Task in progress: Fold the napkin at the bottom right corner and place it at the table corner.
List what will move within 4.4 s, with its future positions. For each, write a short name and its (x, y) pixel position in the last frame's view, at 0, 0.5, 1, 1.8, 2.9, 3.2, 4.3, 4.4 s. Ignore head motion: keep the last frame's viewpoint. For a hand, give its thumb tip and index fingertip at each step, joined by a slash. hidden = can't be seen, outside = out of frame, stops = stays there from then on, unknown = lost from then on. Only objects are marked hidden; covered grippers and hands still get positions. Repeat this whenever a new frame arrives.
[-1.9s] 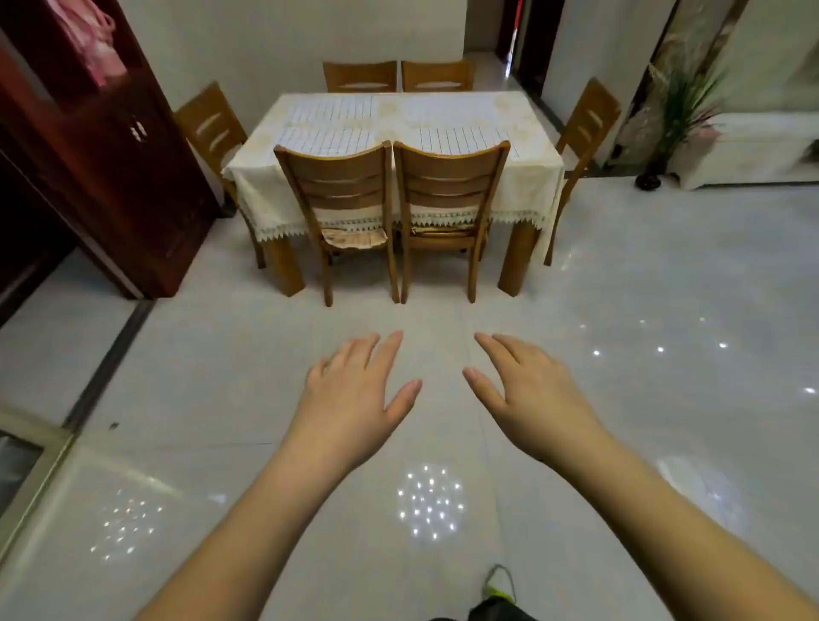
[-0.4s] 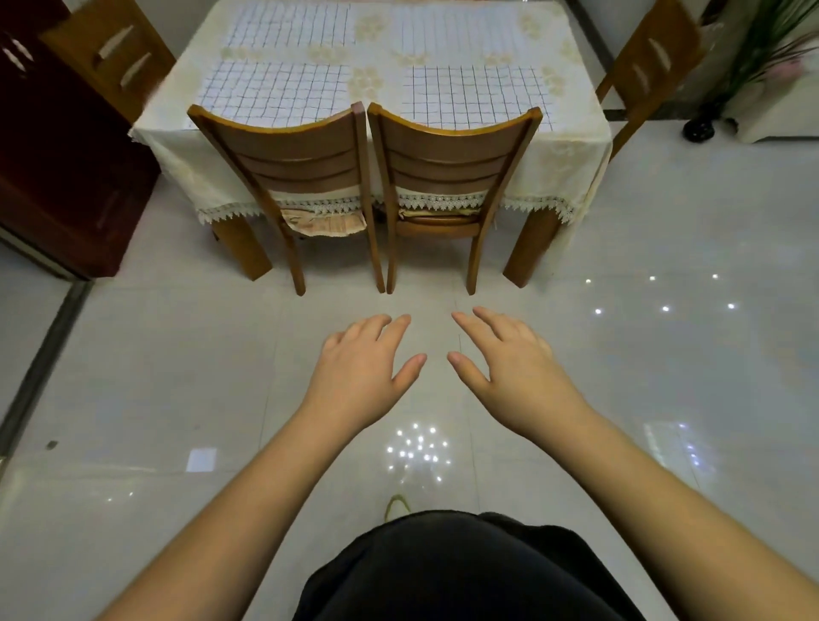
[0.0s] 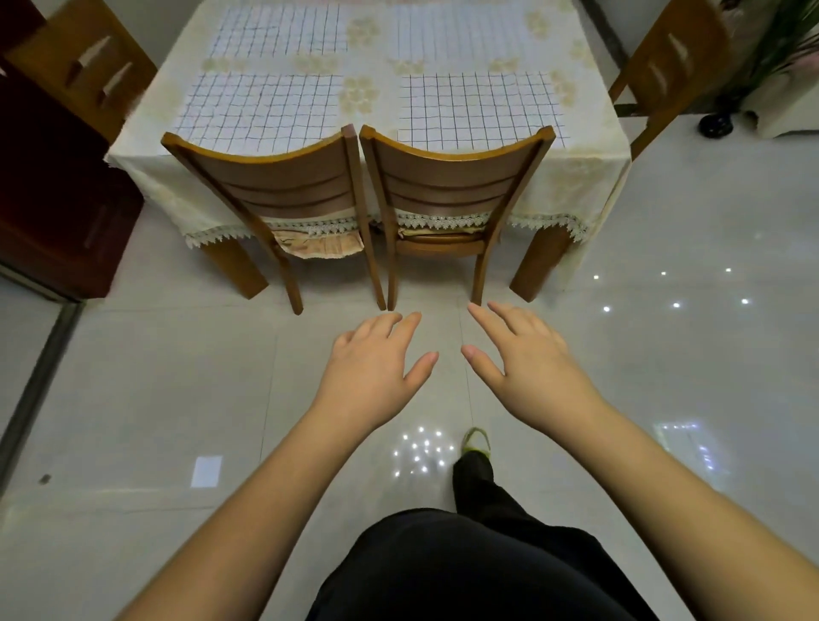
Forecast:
left hand: (434, 347)/(416, 303) (491, 203)/(471, 177) (465, 126)/(450, 109) (464, 77)/(456, 65) (465, 99)/(459, 96) (466, 93)/(461, 92) (468, 80)/(464, 76) (469, 80)/(465, 78)
right hand: (465, 343)/(472, 299) (509, 201)/(508, 171) (475, 132)/(480, 117) (473, 55)/(476, 62) (481, 98)/(484, 93) (480, 121)/(481, 118) (480, 140)/(477, 134) (480, 138)/(476, 135)

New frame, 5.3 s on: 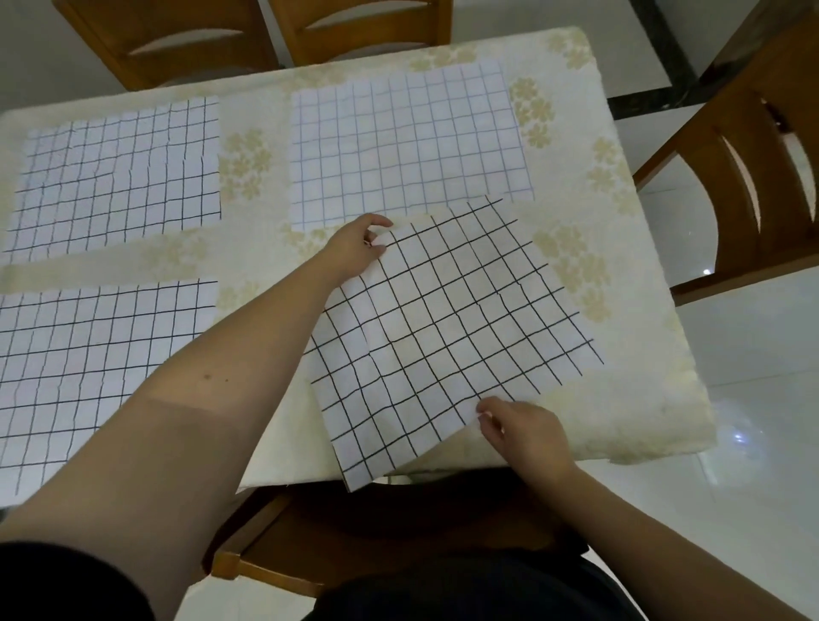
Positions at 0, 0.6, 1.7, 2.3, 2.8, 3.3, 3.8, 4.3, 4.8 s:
white napkin with black grid: (438, 332) (413, 352) (418, 333) (418, 361) (412, 347) (416, 399) (430, 375) stops
left hand: (383, 245)/(389, 226) (329, 295)/(326, 279) (295, 337)/(295, 316) (282, 335)/(279, 313) (263, 339)/(260, 341) (276, 334)/(286, 320) (321, 317)/(327, 309) (397, 354)/(408, 335) (405, 339)/(401, 310)
right hand: (485, 415)/(482, 415) (489, 382)/(489, 374) (542, 341)/(543, 327) (546, 320)/(549, 306) (563, 312)/(565, 315) (554, 318)/(554, 322) (541, 316)/(529, 301) (447, 349)/(446, 319) (445, 340)/(453, 307)

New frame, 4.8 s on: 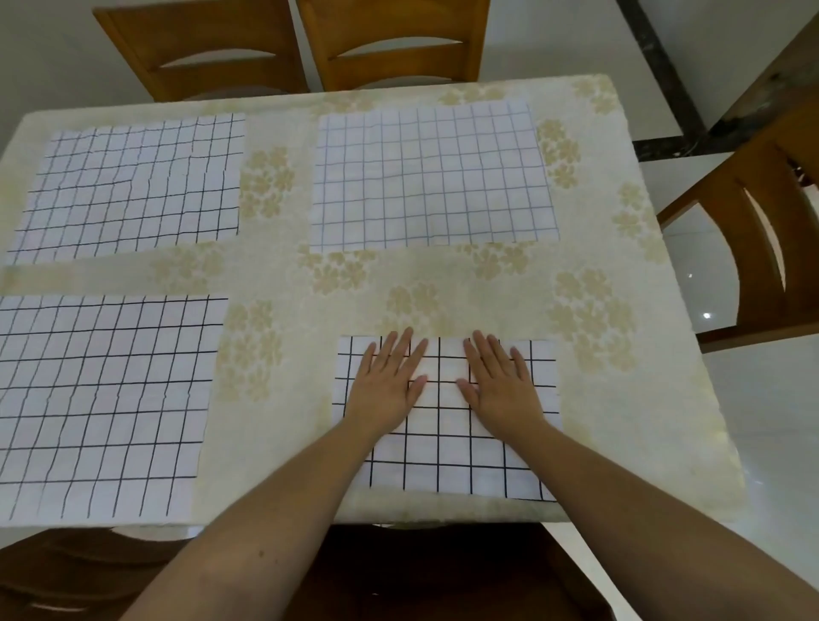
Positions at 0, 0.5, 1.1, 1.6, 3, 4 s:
white napkin with black grid: (444, 414) (445, 415) (452, 418) (450, 416) (502, 415) (500, 420)
left hand: (421, 375)/(417, 342) (340, 360)/(333, 336) (351, 416)/(344, 424) (353, 413)/(360, 410) (481, 415)/(488, 373) (485, 398)/(472, 368)
right hand: (463, 378)/(472, 344) (531, 372)/(557, 345) (457, 472)/(458, 417) (455, 451)/(464, 411) (514, 408)/(495, 402) (504, 390)/(494, 349)

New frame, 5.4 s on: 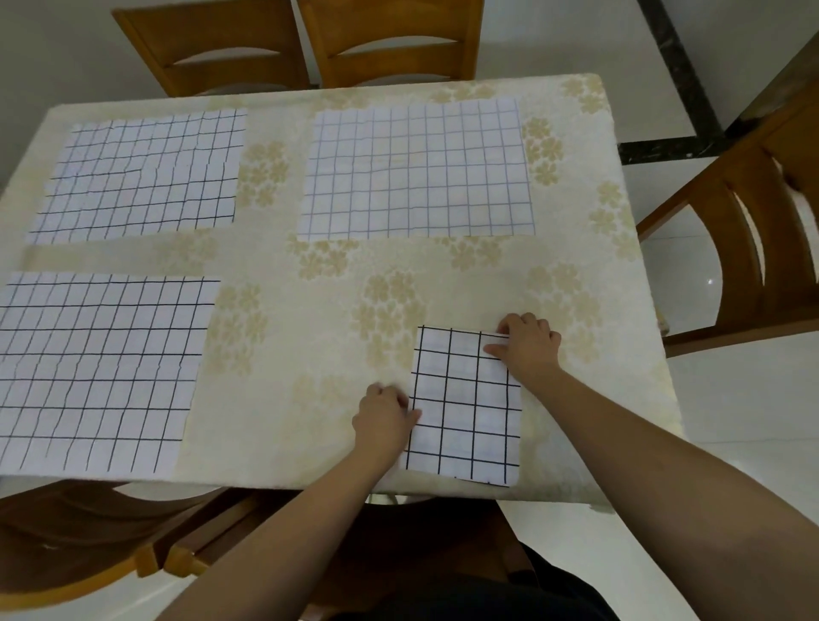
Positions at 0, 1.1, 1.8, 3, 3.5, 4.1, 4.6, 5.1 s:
white napkin with black grid: (463, 403) (471, 414) (439, 358) (438, 417) (446, 417) (442, 418) (440, 428) (437, 421)
left hand: (417, 406)/(404, 402) (437, 401)/(444, 393) (367, 365)/(383, 356) (426, 438)/(419, 392) (414, 420)/(412, 379) (369, 418)/(376, 400) (397, 417)/(392, 420) (401, 412)/(404, 412)
right hand: (487, 342)/(503, 330) (499, 426)/(516, 394) (506, 400)/(495, 388) (442, 425)/(455, 391) (490, 407)/(506, 372) (509, 423)/(513, 405) (491, 432)/(506, 422) (480, 408)/(505, 395)

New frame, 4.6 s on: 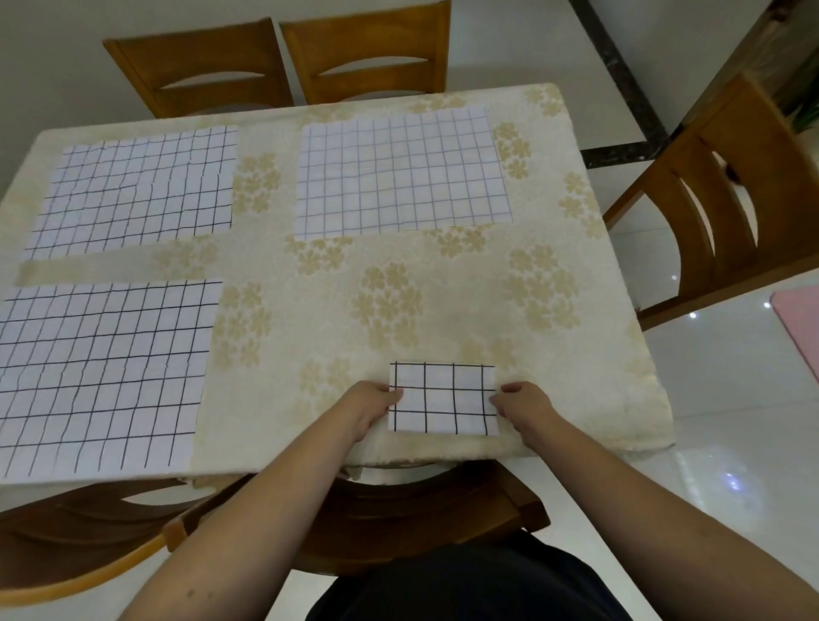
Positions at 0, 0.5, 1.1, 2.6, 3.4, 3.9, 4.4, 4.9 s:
white napkin with black grid: (443, 398) (441, 384) (437, 384) (678, 474) outside outside outside outside
left hand: (403, 389)/(397, 395) (409, 374)/(412, 374) (391, 379)/(388, 384) (615, 419)/(609, 436) (781, 410)/(776, 419) outside outside outside
right hand: (490, 397)/(502, 389) (479, 371)/(499, 361) (482, 381)/(479, 384) (749, 505)/(735, 503) outside outside outside outside

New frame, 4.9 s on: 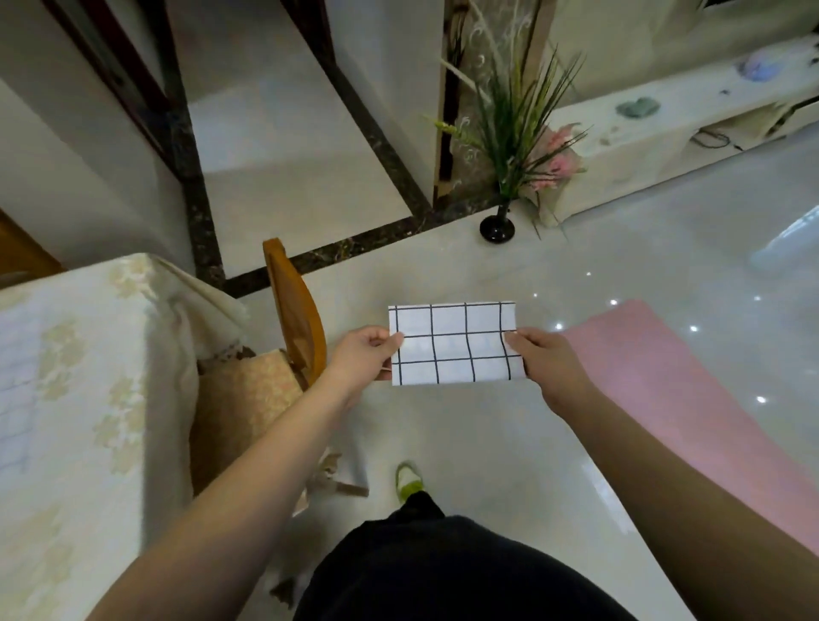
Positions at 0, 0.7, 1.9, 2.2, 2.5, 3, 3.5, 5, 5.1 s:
white napkin with black grid: (454, 343) (406, 214) (234, 169) (189, 179) (162, 200) (119, 262) (100, 298) (96, 310) (95, 310)
left hand: (400, 334)/(399, 345) (358, 218)/(362, 226) (202, 190)/(210, 191) (173, 206)/(177, 210) (145, 224)/(150, 227) (104, 295)/(110, 298) (90, 335)/(92, 337) (90, 319)/(61, 353) (87, 319)/(56, 354)
right hand: (505, 335)/(498, 342) (441, 196)/(437, 202) (250, 147)/(251, 152) (196, 157)/(196, 157) (166, 177)/(168, 179) (114, 234)/(119, 238) (89, 269)/(94, 273) (90, 292)/(71, 304) (88, 292)/(71, 305)

